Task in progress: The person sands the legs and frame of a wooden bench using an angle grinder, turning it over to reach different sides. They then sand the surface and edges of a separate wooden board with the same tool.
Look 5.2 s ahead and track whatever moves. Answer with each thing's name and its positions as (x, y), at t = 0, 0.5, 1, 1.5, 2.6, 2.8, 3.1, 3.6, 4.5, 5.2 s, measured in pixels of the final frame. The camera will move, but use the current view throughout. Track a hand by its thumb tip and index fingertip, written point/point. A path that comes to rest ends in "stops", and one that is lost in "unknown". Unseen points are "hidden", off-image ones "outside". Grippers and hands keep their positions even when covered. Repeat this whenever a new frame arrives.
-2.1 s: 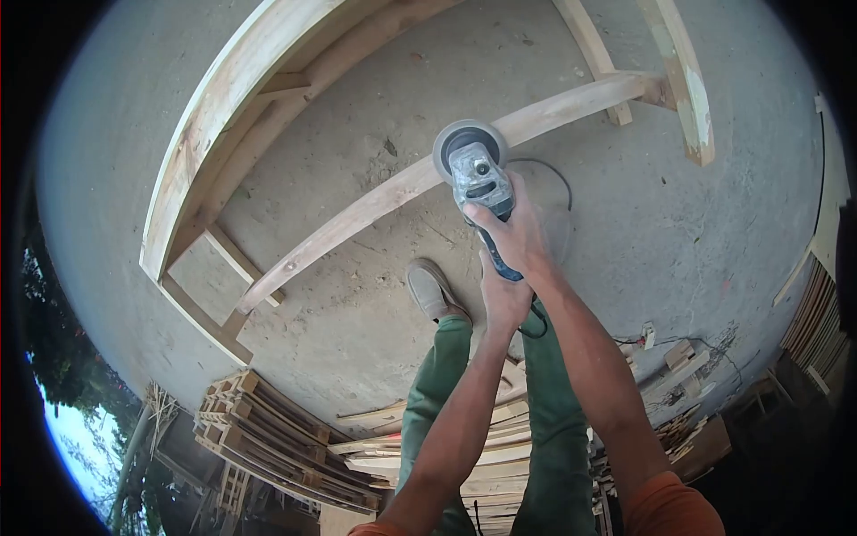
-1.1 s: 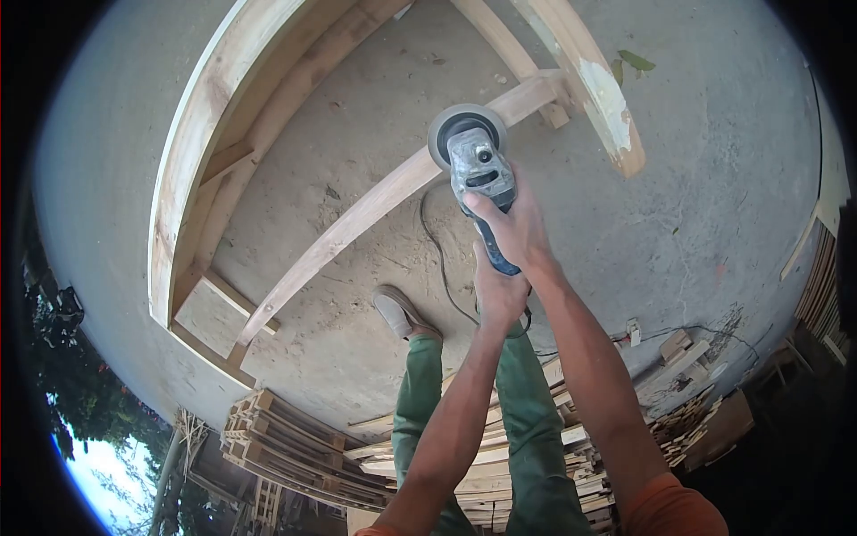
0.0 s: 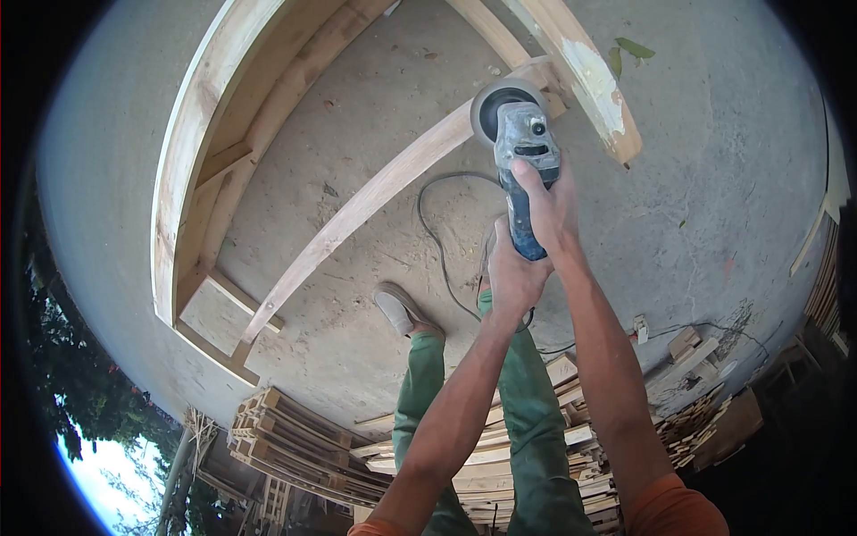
corded angle grinder with sanding disc: (524, 153) (516, 124) (531, 148) (516, 159) (444, 196) (431, 210) (353, 262) (288, 313) (253, 352) (248, 354)
left hand: (560, 246)/(520, 228) (560, 223)/(517, 203) (566, 239)/(525, 220) (559, 245)/(518, 225) (498, 272)/(463, 255) (492, 281)/(458, 263) (412, 315)/(391, 300) (330, 349)/(322, 338) (280, 373)/(280, 364) (275, 376)/(276, 367)
right hand: (513, 161)/(531, 143) (506, 127)/(526, 114) (523, 151)/(541, 135) (505, 165)/(523, 145) (434, 210)/(447, 190) (420, 229)/(435, 206) (336, 282)/(355, 250) (276, 327)/(287, 306) (245, 365)/(252, 346) (239, 367)/(248, 348)

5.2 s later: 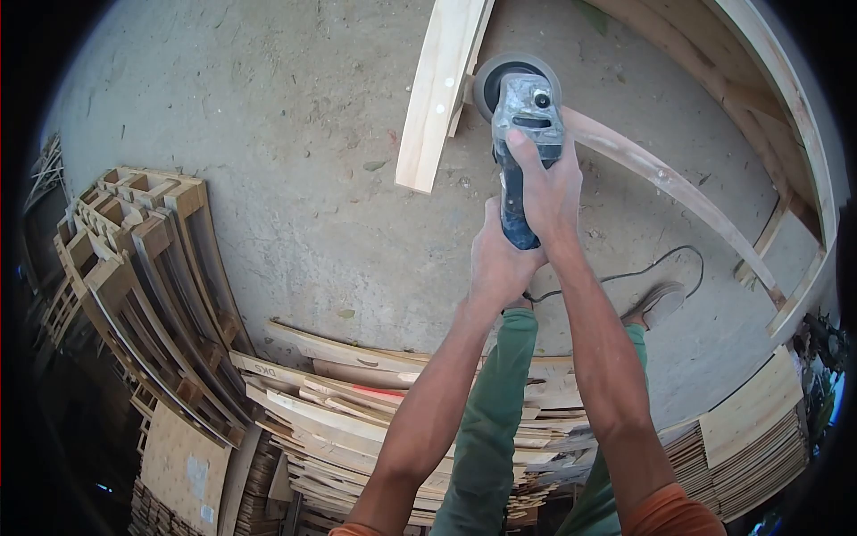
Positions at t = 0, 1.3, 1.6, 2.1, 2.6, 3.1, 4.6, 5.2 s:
corded angle grinder with sanding disc: (526, 135) (528, 148) (511, 153) (511, 150) (569, 178) (606, 193) (540, 165) (599, 188)
left hand: (554, 241)/(516, 211) (552, 250)/(515, 223) (538, 252)/(504, 223) (541, 252)/(505, 216) (580, 276)/(546, 242) (606, 286)/(576, 253) (556, 268)/(521, 233) (609, 286)/(577, 249)
right hand: (511, 129)/(534, 127) (511, 148)/(532, 138) (502, 156)/(527, 142) (502, 157)/(528, 146) (563, 182)/(577, 170) (604, 202)/(612, 188) (529, 169)/(551, 156) (601, 193)/(607, 179)

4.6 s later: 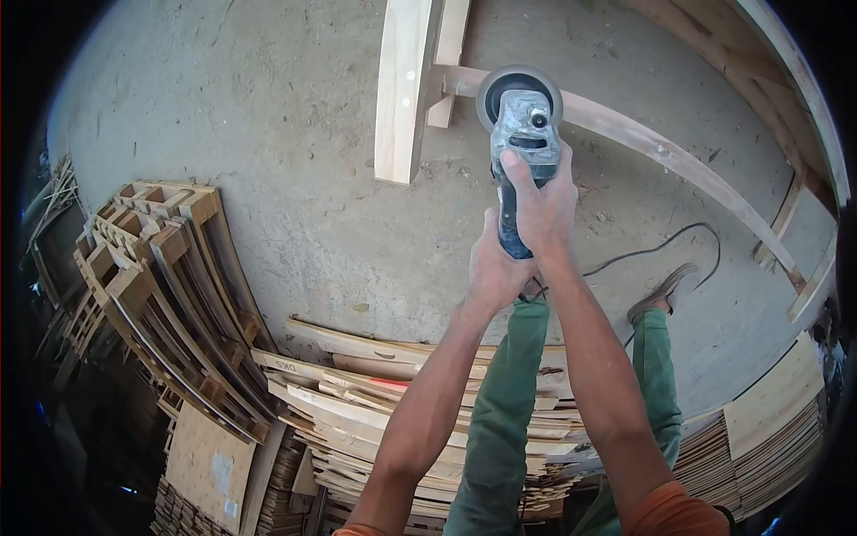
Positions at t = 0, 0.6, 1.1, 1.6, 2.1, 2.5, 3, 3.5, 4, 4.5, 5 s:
corded angle grinder with sanding disc: (524, 147) (589, 167) (616, 183) (641, 199) (673, 216) (673, 194) (685, 202) (700, 212) (712, 234) (725, 236) (732, 237)
left hand: (550, 252)/(514, 218) (609, 269)/(575, 232) (628, 278)/(598, 244) (646, 285)/(616, 249) (664, 294)/(639, 263) (675, 279)/(646, 245) (685, 285)/(661, 256) (694, 287)/(675, 258) (704, 303)/(684, 272) (713, 304)/(696, 280) (725, 304)/(710, 276)
right hand: (506, 152)/(535, 137) (586, 170)/(598, 157) (621, 192)/(629, 174) (646, 204)/(651, 187) (679, 224)/(682, 209) (685, 207)/(681, 190) (694, 217)/(692, 201) (715, 231)/(709, 211) (727, 250)/(721, 230) (735, 248)/(729, 232) (741, 256)/(735, 238)

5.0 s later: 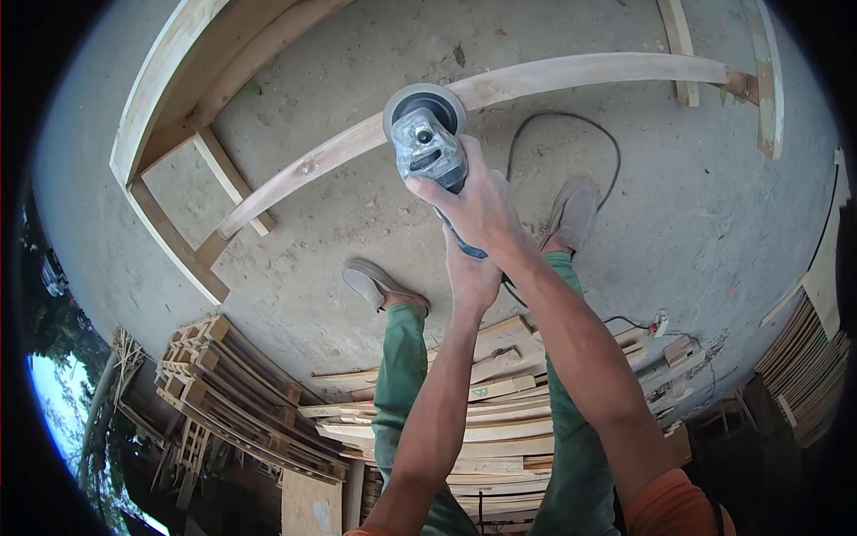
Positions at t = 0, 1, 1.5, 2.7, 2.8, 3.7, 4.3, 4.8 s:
corded angle grinder with sanding disc: (431, 158) (523, 133) (575, 118) (712, 113) (716, 110) (670, 106) (717, 119) (705, 110)
left hand: (515, 233)/(475, 211) (590, 219)/(539, 191) (631, 213)/(585, 182) (720, 196)/(693, 171) (722, 193)/(697, 167) (689, 196)/(655, 172) (723, 202)/(698, 174) (711, 197)/(682, 170)
right hand: (422, 181)/(459, 145) (514, 147)/(540, 123) (586, 126)/(600, 109) (729, 112)/(712, 109) (732, 109)/(716, 105) (684, 105)/(676, 97) (729, 117)/(718, 110) (722, 112)/(705, 108)

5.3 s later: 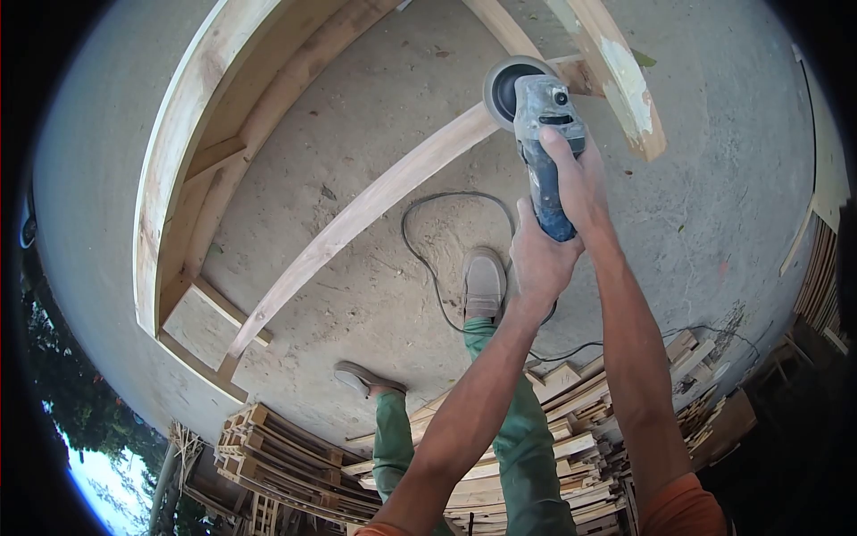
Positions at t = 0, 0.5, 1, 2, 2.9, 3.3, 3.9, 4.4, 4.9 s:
corded angle grinder with sanding disc: (545, 133) (487, 173) (539, 152) (255, 352) (257, 353) (321, 306) (461, 192) (545, 161) outside
left hand: (590, 229)/(545, 211) (551, 260)/(510, 245) (580, 251)/(540, 231) (291, 380)/(289, 370) (295, 383)/(290, 372) (383, 353)/(365, 339) (531, 272)/(493, 258) (597, 262)/(551, 249) outside
right hand: (545, 130)/(553, 120) (477, 187)/(498, 160) (542, 156)/(540, 146) (243, 366)/(253, 340) (248, 366)/(260, 343) (303, 329)/(324, 296) (446, 212)/(478, 178) (540, 156)/(554, 143) outside

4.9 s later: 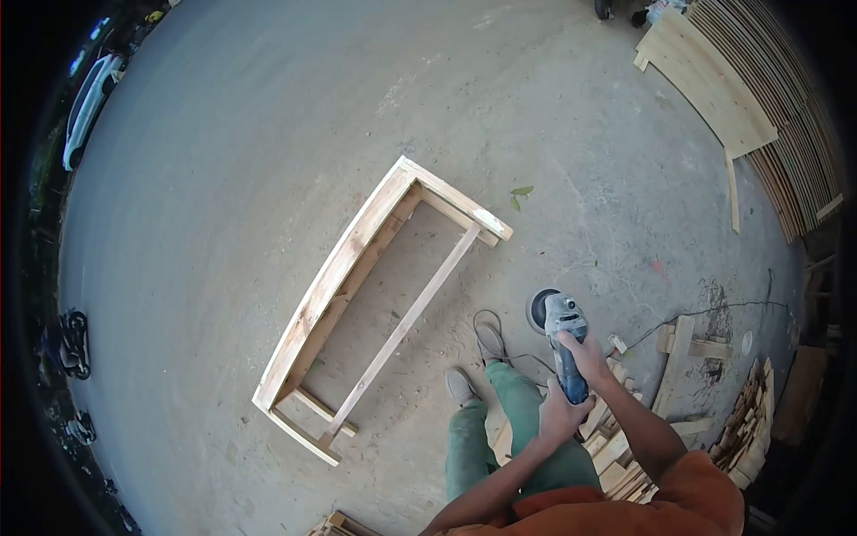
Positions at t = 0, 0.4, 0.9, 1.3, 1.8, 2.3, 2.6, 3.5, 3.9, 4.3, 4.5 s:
corded angle grinder with sanding disc: (564, 334) (679, 385) (770, 254) (758, 183) (648, 60) (488, 31) (417, 81) (413, 152) (423, 154) (457, 181) (470, 189)
left hand: (591, 395)/(560, 383) (640, 481)/(624, 439) (721, 351)/(709, 311) (640, 248)/(621, 236) (585, 208)/(570, 212) (541, 163)/(528, 188) (473, 56)/(462, 90) (429, 111)/(437, 131) (440, 113)/(446, 134) (468, 136)/(476, 158) (480, 143)/(488, 164)
right hand: (558, 333)/(561, 322) (679, 415)/(689, 374) (778, 264)/(763, 241) (771, 198)/(747, 181) (657, 63)/(637, 60) (495, 27)/(482, 34) (412, 80)/(411, 86) (412, 151)/(411, 152) (422, 155)/(420, 155) (459, 183)/(452, 180) (474, 191)/(466, 187)

